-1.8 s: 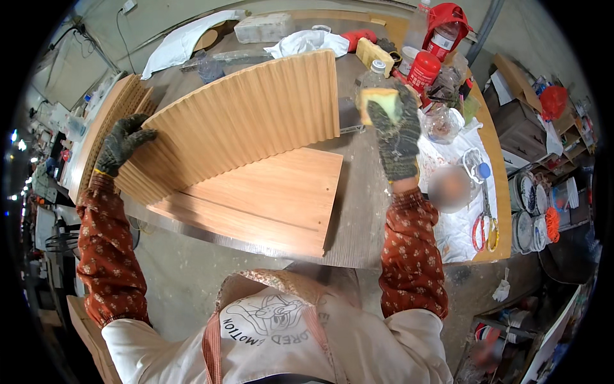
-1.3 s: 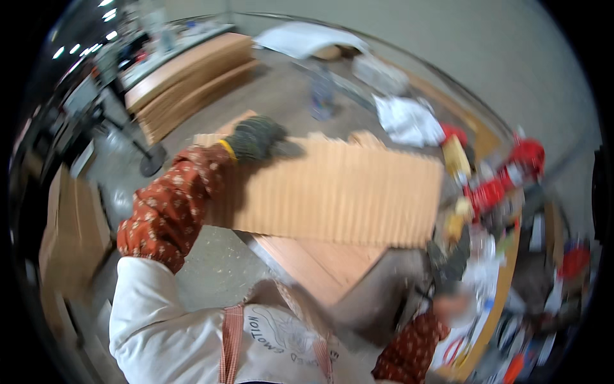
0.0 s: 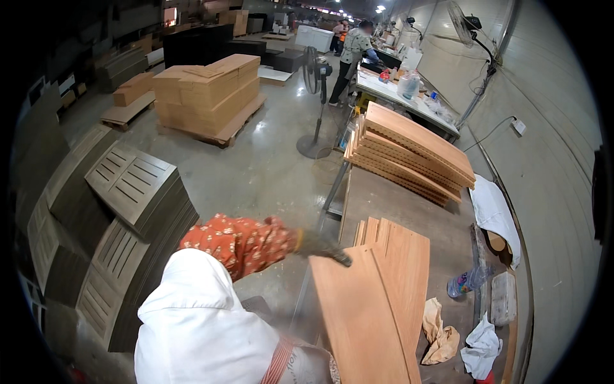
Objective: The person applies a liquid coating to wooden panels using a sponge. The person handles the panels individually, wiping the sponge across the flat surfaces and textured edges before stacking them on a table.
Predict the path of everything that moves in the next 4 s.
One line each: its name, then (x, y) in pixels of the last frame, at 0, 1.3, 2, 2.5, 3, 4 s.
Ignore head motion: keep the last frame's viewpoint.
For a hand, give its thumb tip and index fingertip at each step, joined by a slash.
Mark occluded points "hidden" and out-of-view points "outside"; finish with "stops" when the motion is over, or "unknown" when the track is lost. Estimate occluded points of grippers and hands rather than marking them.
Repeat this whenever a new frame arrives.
fluted wooden panel: (363, 322) (385, 199) (395, 153) (414, 147) (421, 151) (449, 227)
left hand: (348, 267)/(341, 262) (320, 185)/(326, 170) (337, 123)/(342, 126) (364, 134)/(367, 128) (349, 134)/(351, 123) (397, 263)/(403, 249)
right hand: (411, 369)/(434, 360) (474, 267)/(478, 265) (465, 185)/(470, 181) (428, 163)/(436, 158) (421, 163)/(433, 159) outside

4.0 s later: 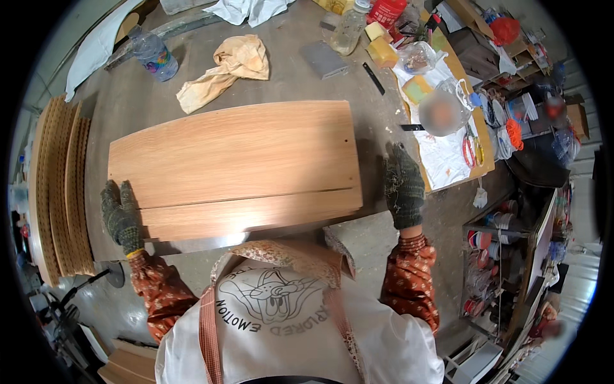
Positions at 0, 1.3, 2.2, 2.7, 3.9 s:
dark scraper blade: (412, 128) hidden (237, 66) (141, 146) (132, 172)
left hand: (124, 186)/(111, 183) (234, 109)/(227, 103) (138, 174)/(133, 174) (146, 171)/(132, 174) (145, 176)/(133, 181)
right hand: (390, 161)/(393, 145) (413, 125)/(406, 119) (248, 72)/(243, 65) (144, 138)/(138, 138) (132, 167)/(135, 158)

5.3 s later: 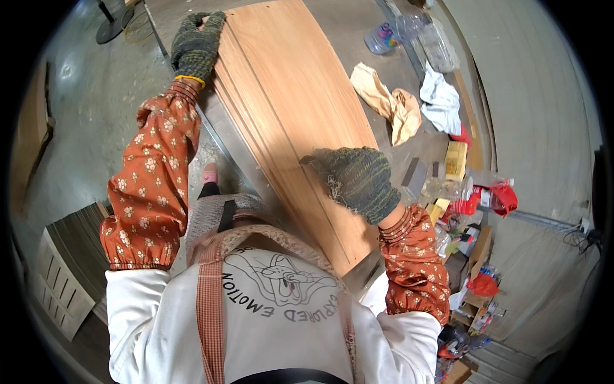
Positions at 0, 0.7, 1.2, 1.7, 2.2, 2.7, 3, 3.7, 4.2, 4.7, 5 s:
fluted wooden panel: (296, 117) (296, 117) (296, 117) (296, 117) (314, 134) (282, 102) (259, 96) (241, 101) (265, 140) (318, 159) (328, 158)
dark scraper blade: (306, 160) (326, 225) (330, 242) (348, 228) (375, 231) (373, 158) (382, 159) (363, 125) hidden hidden hidden
left hand: (221, 15)/(207, 18) (189, 15)/outside (180, 13)/outside (231, 12)/(224, 2) (233, 12)/(232, 0) (152, 35)/(157, 28) (116, 95)/(123, 79) (126, 86)/(135, 76) (147, 201)/(166, 176) (296, 250)/(298, 227) (287, 199)/(295, 184)
right hand: (330, 174)/(314, 158) (337, 238)/(337, 225) (344, 255)/(342, 241) (351, 238)/(354, 221) (366, 230)/(379, 219) (370, 168)/(376, 156) (365, 161)/(377, 155) (328, 161)/(321, 154) (387, 236)/(382, 223) (395, 189)/(407, 176) (383, 157)/(386, 151)

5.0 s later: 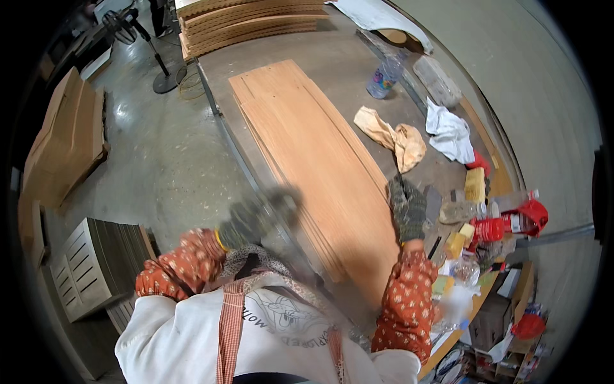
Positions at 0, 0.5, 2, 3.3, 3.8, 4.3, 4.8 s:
fluted wooden panel: (326, 173) (314, 166) (316, 194) stops
dark scraper blade: hidden (350, 121) (313, 95) (379, 205) (397, 250) (399, 273) (397, 263)
left hand: (287, 211)/(296, 199) (291, 106)/(289, 91) (290, 113)/(289, 92) (282, 101)/(281, 85) (273, 96)/(272, 81) (269, 92)/(269, 79) (263, 89)/(254, 86)
right hand: (391, 186)/(397, 183) (355, 119)/(354, 114) (314, 93)/(317, 93) (394, 212)/(382, 203) (410, 260)/(401, 246) (409, 281)/(403, 270) (398, 272)/(407, 254)

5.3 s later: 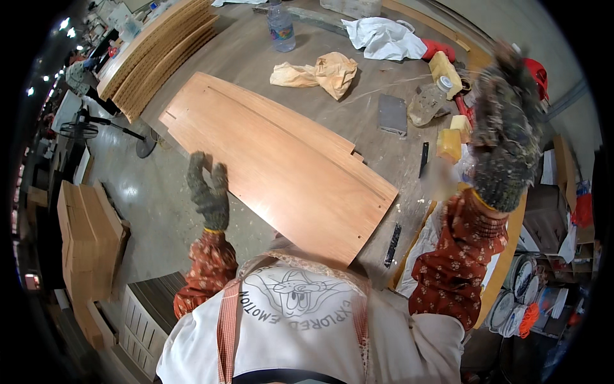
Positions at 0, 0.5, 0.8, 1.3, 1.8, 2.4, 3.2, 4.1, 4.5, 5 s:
fluted wooden panel: (276, 168) (281, 171) (255, 161) (240, 161) (256, 158) (274, 155) (274, 155) (274, 155) (274, 155) (283, 159)
yellow-green sponge: (460, 198) (460, 198) (460, 198) (463, 190) (449, 174) (408, 177) (370, 190) (322, 252) (395, 156) (410, 155)
left hand: (220, 163)/(204, 153) (287, 227)/(282, 232) (224, 212)/(228, 205) (221, 223)/(221, 208) (244, 220)/(246, 202) (287, 176)/(296, 146) (323, 133)/(323, 108) (328, 134)/(323, 110) (325, 135)/(322, 110) (307, 121)/(303, 101)
right hand: (480, 121)/(484, 95) (447, 266)/(463, 244) (421, 246)/(434, 231) (442, 197)/(450, 185) (443, 182)/(463, 159) (400, 191)/(424, 161) (354, 199)/(380, 178) (318, 256)/(334, 239) (393, 158)/(412, 139) (417, 159)/(419, 137)

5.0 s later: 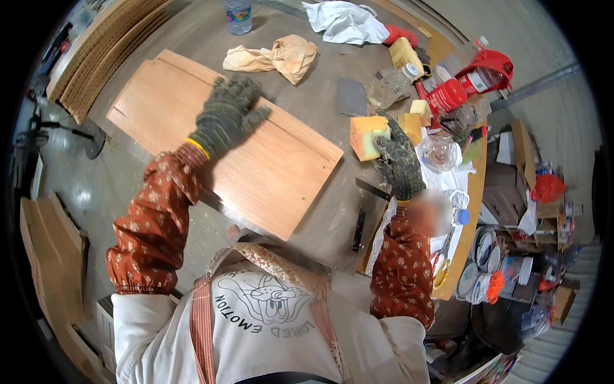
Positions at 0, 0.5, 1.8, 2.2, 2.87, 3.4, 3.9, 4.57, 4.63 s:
fluted wooden panel: (235, 149) (238, 150) (228, 132) (210, 128) (201, 134) (213, 91) (157, 145) (176, 138) (172, 137)
yellow-green sponge: (368, 137) (338, 143) (125, 107) (318, 18) (293, 9) (58, 173) (98, 126) (100, 178) (98, 183)
left hand: (259, 107)/(253, 86) (170, 73)/(158, 60) (130, 182)/(137, 166) (117, 175)/(115, 163) (115, 188)/(108, 175) (134, 188)/(124, 167) (134, 216)/(134, 194) (160, 209)/(170, 195) (154, 218)/(166, 205)
right hand: (376, 141)/(376, 118) (349, 155)/(339, 123) (125, 113)/(120, 82) (307, 29)/(319, 2) (275, 18)/outside (77, 192)/(55, 173) (97, 141)/(85, 128) (104, 184)/(90, 162) (101, 191)/(85, 167)

